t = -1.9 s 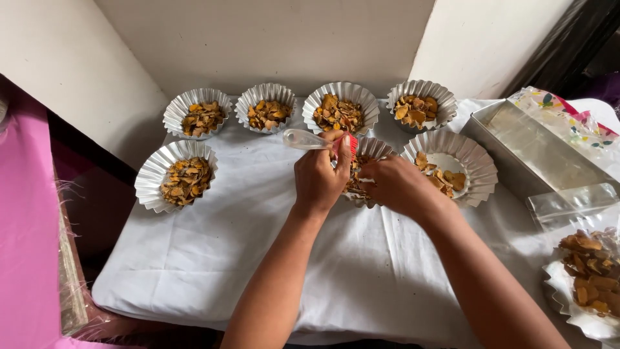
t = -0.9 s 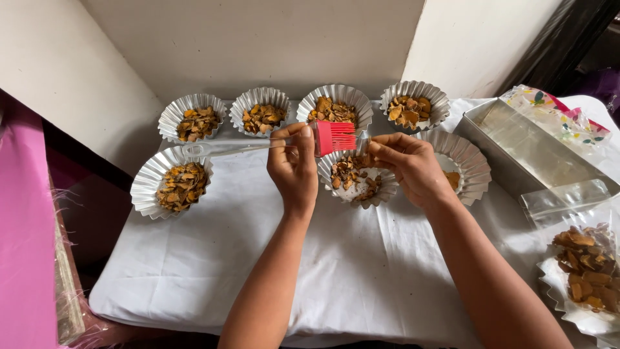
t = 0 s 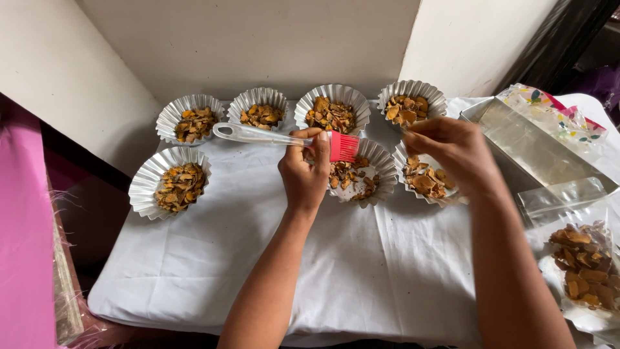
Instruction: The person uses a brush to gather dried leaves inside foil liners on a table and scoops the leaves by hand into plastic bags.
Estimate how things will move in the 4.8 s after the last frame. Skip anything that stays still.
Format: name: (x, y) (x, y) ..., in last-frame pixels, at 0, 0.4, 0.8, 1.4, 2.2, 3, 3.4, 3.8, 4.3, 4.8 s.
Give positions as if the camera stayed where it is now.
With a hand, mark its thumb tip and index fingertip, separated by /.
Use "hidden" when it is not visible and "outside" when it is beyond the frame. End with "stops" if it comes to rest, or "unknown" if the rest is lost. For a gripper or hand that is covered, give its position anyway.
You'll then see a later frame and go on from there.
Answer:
red silicone brush with clear handle: (291, 141) (290, 139) (283, 138) (286, 142) (337, 145) (328, 139) (274, 139) (286, 139) (293, 136) (306, 142)
bunch of dried brown leaves: (407, 129) (355, 176) (342, 175) (368, 147) (423, 153) (358, 165) (340, 172) (345, 172) (373, 146) (373, 152)
left hand: (324, 136)/(320, 136) (322, 135)/(320, 134) (318, 133)/(315, 133) (319, 133)/(316, 132) (364, 155)/(366, 158) (347, 153)/(335, 161) (305, 125)/(303, 123) (317, 127)/(313, 125) (323, 127)/(327, 128) (337, 136)/(334, 134)
right hand: (409, 137)/(409, 132) (398, 157)/(399, 151) (350, 176)/(360, 181) (371, 155)/(371, 146) (435, 155)/(425, 145) (388, 150)/(392, 141) (341, 179)/(337, 156) (353, 172)/(352, 169) (367, 153)/(366, 145) (356, 157)/(357, 150)

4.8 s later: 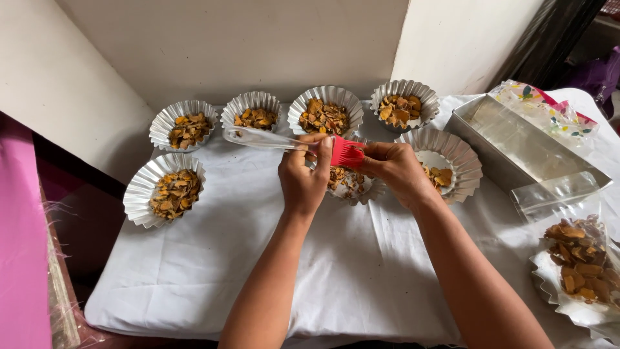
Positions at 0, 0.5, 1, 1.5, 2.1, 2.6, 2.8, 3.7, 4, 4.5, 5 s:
red silicone brush with clear handle: (298, 145) (285, 142) (337, 151) (330, 148) (283, 140) (275, 138) (278, 139) (275, 138) (295, 141) (295, 141) (329, 151)
bunch of dried brown leaves: (365, 153) (381, 144) (419, 163) (385, 166) (341, 170) (334, 174) (335, 174) (354, 154) (365, 150) (363, 150) (415, 161)
left hand: (329, 139)/(326, 137) (315, 134)/(314, 133) (363, 165)/(362, 166) (350, 155)/(347, 154) (317, 132)/(315, 133) (311, 130)/(308, 127) (313, 131)/(310, 129) (310, 131)/(309, 127) (325, 138)/(324, 138) (322, 136)/(323, 137) (355, 162)/(354, 161)
right hand: (349, 159)/(350, 152) (382, 151)/(380, 144) (416, 165)/(419, 156) (414, 157)/(414, 149) (384, 150)/(382, 144) (339, 179)/(338, 168) (342, 181)/(339, 169) (353, 162)/(353, 152) (365, 150)/(362, 143) (369, 148)/(367, 139) (416, 164)/(414, 156)

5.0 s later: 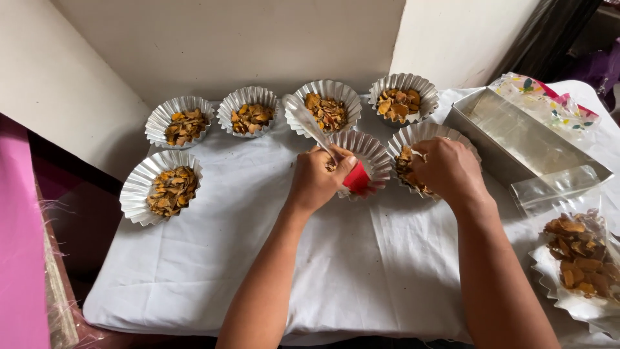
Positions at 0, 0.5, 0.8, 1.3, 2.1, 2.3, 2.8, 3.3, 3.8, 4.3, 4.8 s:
red silicone brush with clear handle: (327, 147) (316, 139) (265, 134) (266, 134) (271, 134) (270, 134) (288, 137) (285, 138) (324, 143) (306, 136) (268, 134)
bunch of dried brown leaves: (415, 157) (364, 164) (331, 169) (333, 170) (346, 172) (351, 169) (365, 144) (375, 139) (432, 154) (381, 162) (331, 169)
left hand: (354, 159)/(353, 158) (337, 148)/(332, 151) (299, 127)/(297, 124) (301, 127)/(299, 124) (305, 128)/(304, 126) (306, 128)/(305, 126) (319, 131)/(321, 130) (318, 134)/(320, 134) (349, 152)/(344, 154) (333, 141)/(328, 143) (303, 126)/(298, 123)
right hand: (416, 160)/(414, 152) (401, 140)/(401, 139) (337, 169)/(329, 159) (339, 170)/(335, 162) (346, 185)/(344, 182) (348, 173)/(347, 169) (361, 141)/(358, 137) (380, 134)/(377, 128) (431, 156)/(429, 151) (412, 141)/(411, 134) (326, 181)/(327, 158)

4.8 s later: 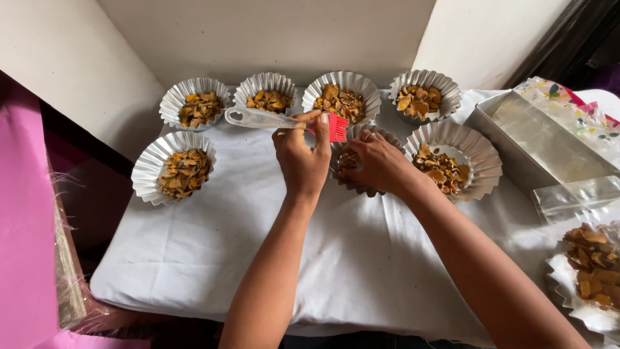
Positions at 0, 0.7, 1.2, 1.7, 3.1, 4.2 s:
red silicone brush with clear handle: (289, 122) (290, 121) (292, 122) (294, 123) (342, 134) (291, 126)
bunch of dried brown leaves: (347, 163) (355, 165) (355, 164) (354, 167) (438, 151) (443, 173)
left hand: (325, 116)/(320, 112) (326, 116)/(321, 112) (327, 117)/(323, 113) (328, 118)/(324, 114) (370, 139)/(363, 135) (320, 122)/(318, 119)
right hand: (341, 174)/(343, 151) (353, 169)/(350, 159) (348, 173)/(354, 156) (358, 170)/(359, 169) (428, 152)/(432, 150) (347, 170)/(342, 163)

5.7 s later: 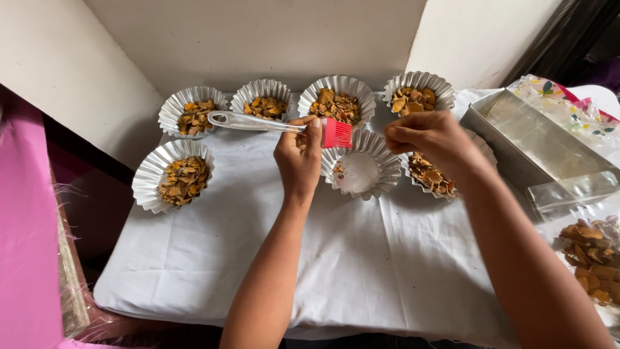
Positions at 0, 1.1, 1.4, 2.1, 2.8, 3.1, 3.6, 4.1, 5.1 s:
red silicone brush with clear handle: (283, 127) (283, 127) (274, 128) (267, 128) (282, 124) (277, 125) (265, 127) (278, 127) (265, 128)
left hand: (316, 122)/(317, 124) (308, 126)/(309, 126) (299, 124)/(301, 124) (293, 117)/(296, 118) (308, 124)/(314, 129) (306, 123)/(308, 123) (294, 119)/(296, 118) (305, 121)/(309, 121) (299, 119)/(301, 118)
right hand: (392, 133)/(388, 132) (338, 180)/(339, 170) (337, 175)/(334, 169) (351, 144)/(353, 144) (427, 157)/(458, 162) (390, 145)/(380, 143) (327, 171)/(336, 168) (369, 127)/(369, 132) (367, 210)/(361, 189)

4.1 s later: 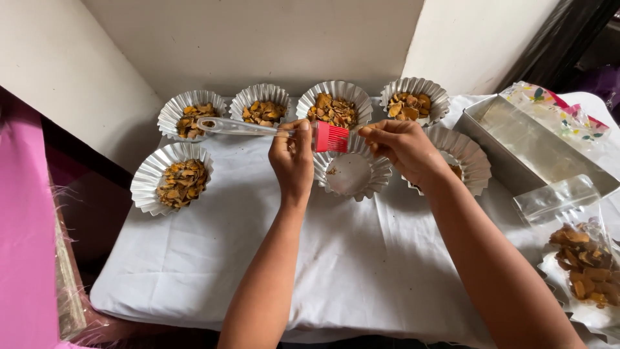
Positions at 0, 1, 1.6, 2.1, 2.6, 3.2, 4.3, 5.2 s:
red silicone brush with clear handle: (276, 132) (263, 132) (246, 136) (251, 137) (253, 133) (260, 131) (405, 197) (349, 207)
fluted foil liner: (353, 167) (349, 165) hidden hidden hidden (458, 257) (484, 269) (488, 269)
fluted foil liner: (444, 163) (444, 163) (444, 163) (444, 163) (444, 163) (444, 163) (444, 163) (375, 179)
bunch of dried brown leaves: (433, 174) (433, 174) (433, 174) (433, 174) (433, 174) (433, 174) (433, 174) (370, 188)
left hand: (303, 126)/(307, 126) (297, 124)/(299, 123) (278, 121)/(281, 122) (283, 121)/(285, 123) (289, 121)/(290, 122) (290, 125)/(297, 133) (410, 206)/(400, 206) (338, 208)/(347, 203)
right hand: (366, 133)/(366, 137) (363, 214)/(358, 193) outside unknown

